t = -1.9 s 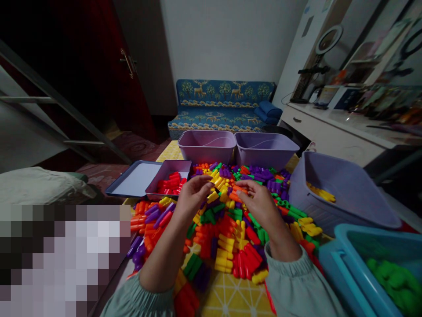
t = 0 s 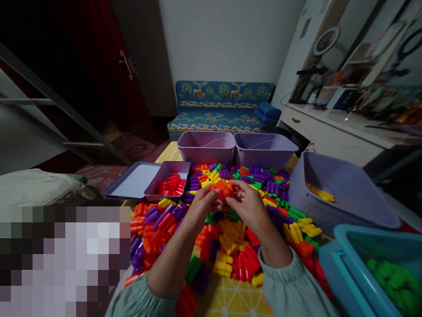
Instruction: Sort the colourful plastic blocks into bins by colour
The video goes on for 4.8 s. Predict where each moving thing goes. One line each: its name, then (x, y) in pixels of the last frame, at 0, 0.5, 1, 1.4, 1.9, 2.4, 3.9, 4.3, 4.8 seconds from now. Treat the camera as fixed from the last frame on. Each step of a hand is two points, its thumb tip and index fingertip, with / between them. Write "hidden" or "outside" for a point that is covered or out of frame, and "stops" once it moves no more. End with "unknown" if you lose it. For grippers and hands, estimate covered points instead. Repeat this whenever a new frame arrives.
orange plastic blocks: (223, 189) (223, 189) (223, 193) (223, 192) (223, 191) (223, 187) (223, 187) (210, 187) (204, 132)
left hand: (224, 189)/(223, 191) (220, 185)/(219, 187) (220, 183)/(223, 191) (230, 188)/(228, 189) (227, 188)/(226, 188) (222, 185)/(220, 190) (224, 187)/(218, 185) (214, 184)/(211, 181) (207, 120)/(205, 122)
right hand: (226, 198)/(227, 183) (231, 186)/(231, 184) (225, 192)/(227, 192) (226, 191)/(229, 191) (224, 192)/(227, 191) (228, 188)/(229, 186) (230, 188)/(230, 185) (238, 191)/(237, 189) (238, 191)/(236, 190)

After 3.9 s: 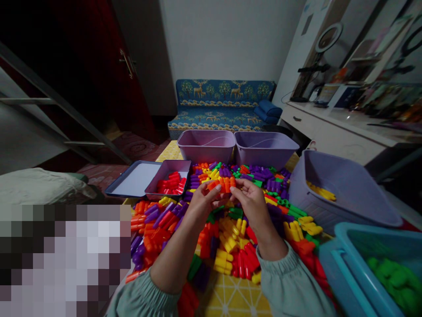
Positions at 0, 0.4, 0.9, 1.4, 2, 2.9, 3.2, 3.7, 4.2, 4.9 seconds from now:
orange plastic blocks: (223, 185) (210, 185) (205, 130) hidden hidden hidden hidden hidden hidden hidden
yellow plastic block: hidden hidden hidden hidden hidden (229, 186) (234, 188) (235, 187) (328, 177) hidden
yellow plastic block: hidden hidden hidden (219, 179) (221, 188) (218, 185) (215, 184) (212, 182) (211, 186) hidden
yellow three-prong block: hidden hidden hidden hidden hidden (226, 198) (221, 202) (222, 219) (222, 219) hidden
left hand: (224, 186)/(219, 183) (215, 183)/(212, 179) (208, 119)/(205, 120) (220, 185)/(220, 169) (224, 199)/(222, 179) (224, 190)/(223, 177) (226, 185)/(223, 176) (223, 182)/(223, 178) (219, 184)/(218, 179) (249, 216)/(248, 194)
right hand: (230, 187)/(230, 183) (238, 189)/(237, 188) (239, 190)/(237, 189) (235, 187)/(237, 192) (236, 192)/(239, 182) (231, 194)/(230, 181) (232, 195)/(228, 180) (230, 190)/(233, 179) (349, 177)/(331, 173) (300, 171)/(302, 168)

